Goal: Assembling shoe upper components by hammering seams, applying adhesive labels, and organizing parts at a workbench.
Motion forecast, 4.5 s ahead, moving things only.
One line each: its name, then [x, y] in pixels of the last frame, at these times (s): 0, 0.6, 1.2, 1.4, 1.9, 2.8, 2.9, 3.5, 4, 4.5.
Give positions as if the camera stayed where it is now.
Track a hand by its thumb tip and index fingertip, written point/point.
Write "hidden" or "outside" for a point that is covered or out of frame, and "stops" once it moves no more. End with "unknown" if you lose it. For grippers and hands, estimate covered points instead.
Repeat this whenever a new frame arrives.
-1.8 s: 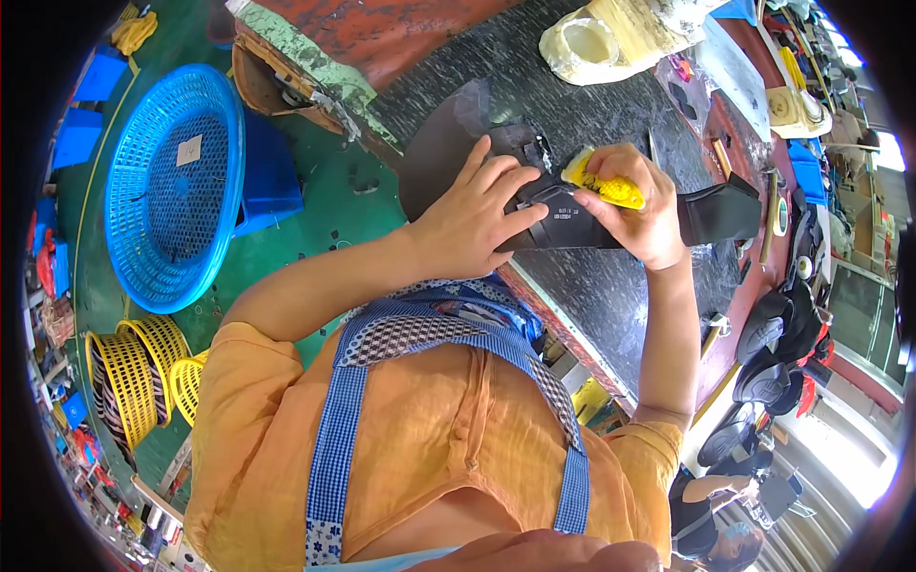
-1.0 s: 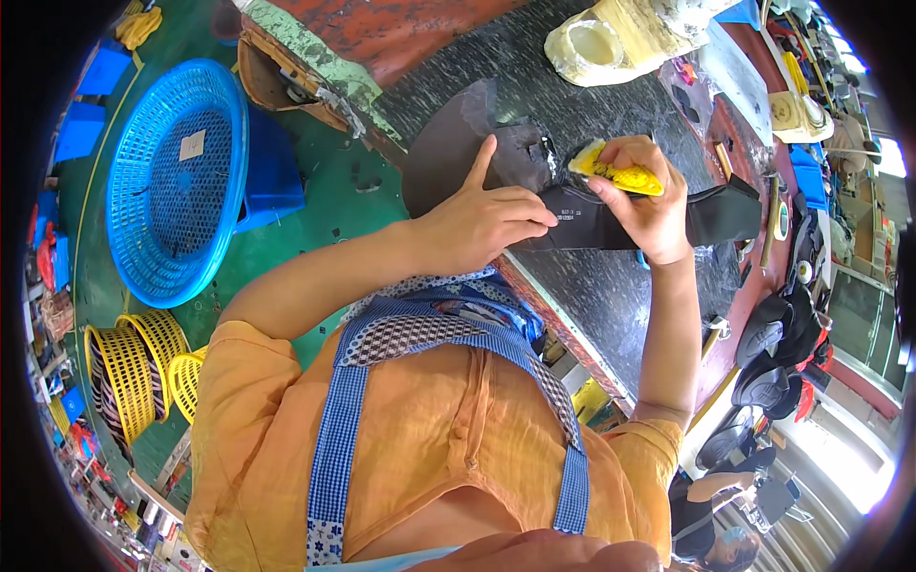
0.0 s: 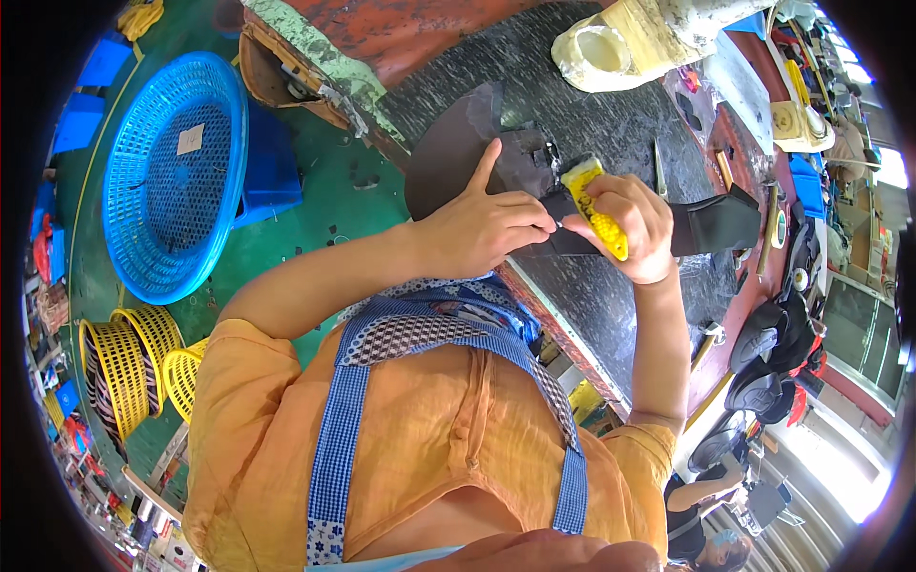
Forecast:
black leather shoe upper: [564, 229] [566, 226] [580, 229] [601, 234] [639, 220] [619, 215] [614, 216] [607, 229] [615, 228] [604, 225]
yellow glue brush: [595, 207] [616, 185] [655, 57] [682, 67] [721, 161] [633, 159] [636, 157] [633, 161] [663, 181] [618, 167]
left hand: [522, 238]/[540, 239] [509, 242]/[537, 238] [531, 265]/[549, 247] [570, 219]/[577, 191] [602, 148]/[608, 141] [611, 155]/[619, 149] [606, 153]/[613, 144] [599, 162]/[595, 150] [591, 157]/[591, 151] [592, 150]/[588, 148]
right hand: [567, 219]/[604, 198] [581, 188]/[613, 172] [672, 42]/[667, 61] [732, 66]/[708, 74] [775, 191]/[754, 178] [638, 202]/[627, 168] [638, 204]/[627, 170] [629, 218]/[616, 186] [689, 206]/[700, 196] [640, 187]/[655, 183]

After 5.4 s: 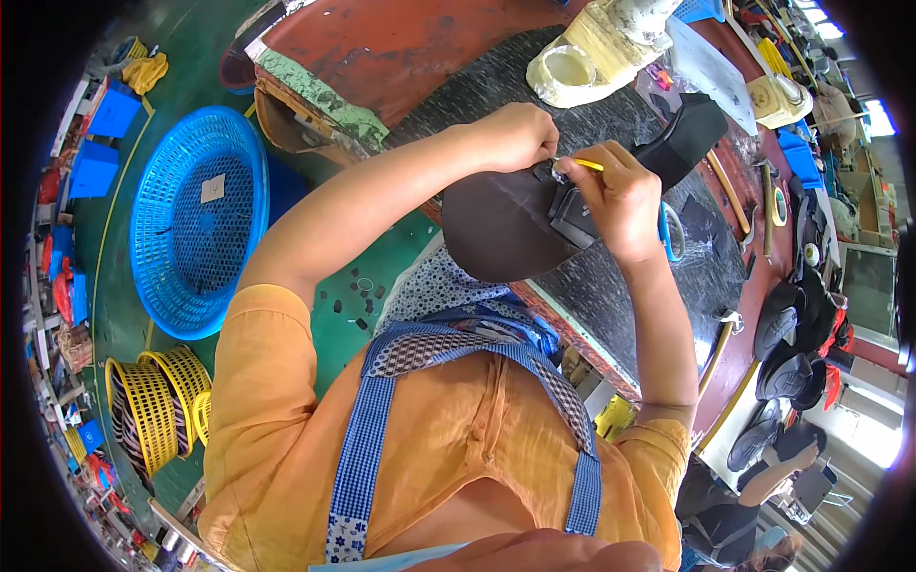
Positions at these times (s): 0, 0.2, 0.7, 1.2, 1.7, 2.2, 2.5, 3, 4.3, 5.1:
black leather shoe upper: [570, 214] [577, 209] [589, 207] [585, 203] [584, 201] [581, 196] [579, 199] [617, 200] [598, 201] [600, 206]
yellow glue brush: [582, 164] [621, 137] [592, 51] stops
left hand: [546, 155]/[542, 155] [541, 153]/[546, 147] [552, 237]/[567, 205] [553, 225]/[566, 217] [557, 219]/[566, 214] [554, 219]/[564, 213] [548, 223]/[559, 214] [594, 214]/[605, 206] [586, 218]/[594, 209] [580, 218]/[590, 210]
right hand: [568, 162]/[579, 161] [605, 129]/[617, 130] [608, 121]/[599, 123] [605, 201]/[577, 172] [603, 199]/[576, 166] [590, 195]/[569, 159] [591, 198]/[567, 162] [624, 192]/[603, 158] [604, 192]/[585, 155] [611, 199]/[589, 164]

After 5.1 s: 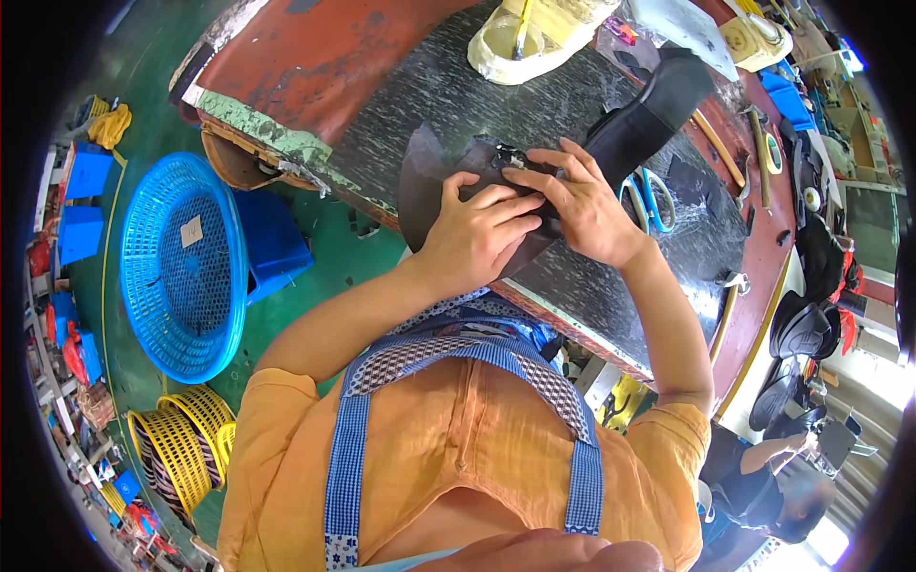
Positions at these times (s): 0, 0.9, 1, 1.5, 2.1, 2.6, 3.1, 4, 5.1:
black leather shoe upper: [547, 214] [537, 192] [549, 198] [554, 205] [569, 207] [561, 199] [383, 314] [83, 462] hidden
left hand: [523, 235]/[535, 222] [512, 230]/[522, 216] [509, 227]/[519, 213] [506, 215]/[518, 198] [529, 181]/[539, 170] [534, 199]/[546, 159] outside unknown
right hand: [562, 201]/[524, 168] [547, 185]/[509, 151] [554, 180]/[517, 144] [557, 165]/[522, 135] [620, 136]/[641, 108] [649, 149]/[675, 110] [739, 517]/[794, 472] unknown

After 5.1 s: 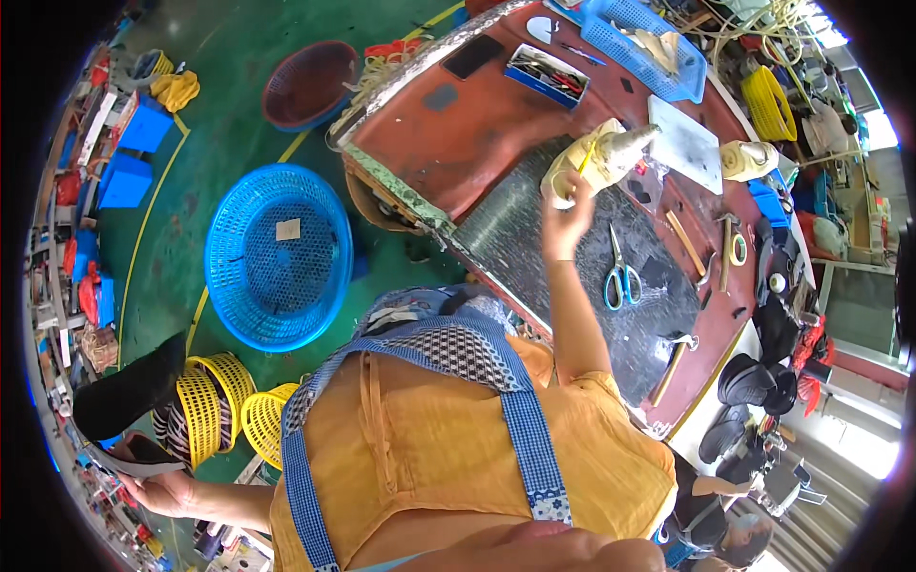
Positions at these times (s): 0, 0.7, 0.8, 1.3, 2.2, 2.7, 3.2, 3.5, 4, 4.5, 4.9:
black leather shoe upper: [129, 415] [122, 278] [120, 269] [134, 335] [260, 384] [270, 314] [290, 262] stops
yellow glue brush: [584, 160] [605, 170] [646, 200] [701, 296] hidden hidden hidden hidden hidden hidden hidden
cream-colored glue pot: [594, 160] [613, 166] [648, 191] [708, 287] hidden hidden hidden hidden hidden hidden hidden
left hand: [124, 473]/[113, 448] [115, 354]/[105, 318] [113, 342]/[102, 288] [136, 537]/[93, 474] outside [281, 507]/[266, 502] [365, 477]/[366, 471] [321, 479]/[323, 473] [274, 497]/[275, 492] [186, 443]/[189, 440] [157, 436]/[163, 440]
right hand: [550, 187]/[574, 174] [684, 176]/[708, 150] [718, 194]/[735, 169] [730, 282]/[741, 266] [295, 514]/[301, 500] [237, 418]/[249, 428] [289, 263]/[299, 265] [241, 287]/[243, 277] [204, 378]/[203, 367] [194, 319]/[197, 320] [133, 356]/[135, 355]

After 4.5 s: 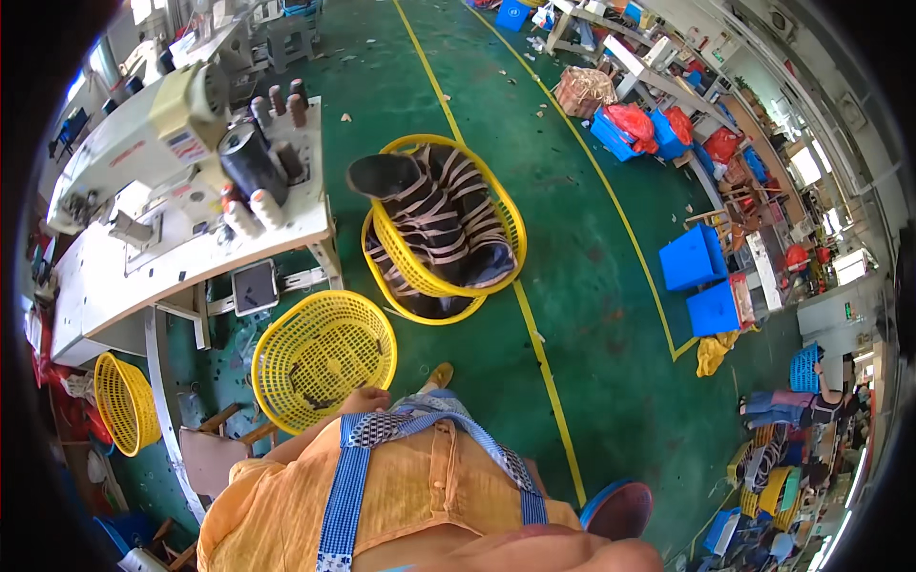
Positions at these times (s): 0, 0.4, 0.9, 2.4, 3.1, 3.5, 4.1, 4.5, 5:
black leather shoe upper: [501, 558] [501, 558] [501, 558] [501, 558] [501, 558] [501, 558] [567, 319] [656, 326] [657, 327]
stacked yellow baskets of shoe uppers: [444, 225] [444, 225] [434, 239] [515, 311] [529, 304] stops
large round blue basket: outside outside outside outside outside outside outside [570, 317] [584, 290]
left hand: [390, 400]/[391, 397] [425, 252]/[412, 246] [424, 221]/[412, 213] [474, 336]/[466, 323] [466, 340]/[454, 333] [561, 342]/[556, 333] [554, 370]/[544, 370] [544, 365]/[540, 362] [538, 318]/[534, 314]
right hand: [519, 462]/[516, 464] [546, 278]/[543, 280] [492, 262]/[483, 263] [509, 277]/[503, 267] [603, 380]/[598, 380] [569, 316]/[575, 311] [567, 326]/[573, 322] [663, 348]/[665, 347] [650, 331]/[659, 329]

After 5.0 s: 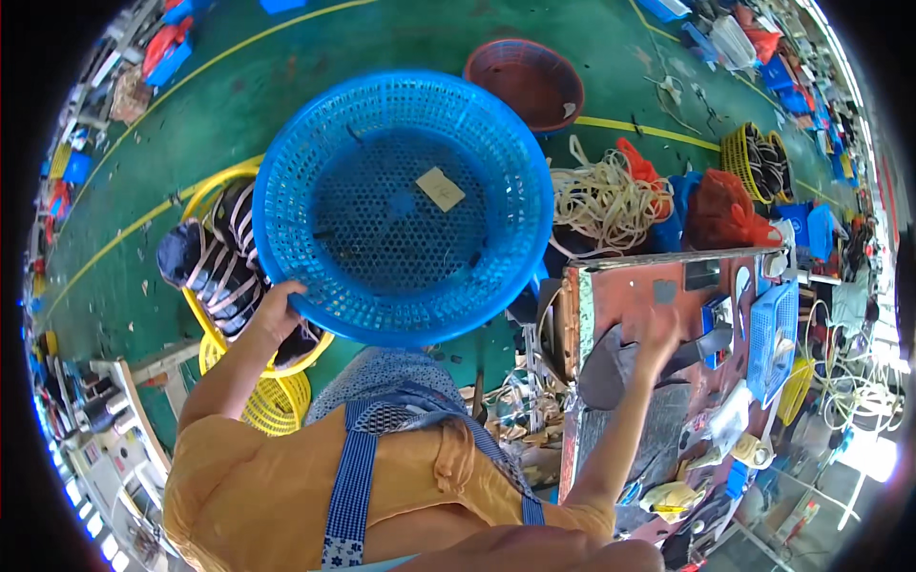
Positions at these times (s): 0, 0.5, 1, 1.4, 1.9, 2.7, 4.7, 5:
stacked yellow baskets of shoe uppers: [229, 265] [229, 265] [229, 265] [229, 265] [229, 265] [312, 295] [419, 142] [399, 133]
large round blue basket: [404, 207] [519, 55] [529, 73] [529, 73] [557, 106] [538, 165] hidden hidden
dark blue rectangular bin: hidden [427, 268] [427, 268] [422, 308] [458, 311] [573, 172] stops
stool with woven brown seat: hidden hidden hidden hidden hidden hidden [611, 348] [594, 360]
left hand: [310, 284]/[314, 271] [482, 103]/[479, 102] [433, 232]/[410, 197] [382, 313]/[369, 295] [406, 335]/[394, 320] [293, 364]/[281, 391] [416, 58]/[411, 60] [427, 38]/[415, 29]
right hand: [656, 315]/[681, 309] [635, 288]/[676, 288] [667, 314]/[705, 310] [510, 171]/[527, 143] [547, 175]/[560, 156] [415, 200]/[415, 209] [649, 318]/[658, 315] [663, 293]/[666, 289]

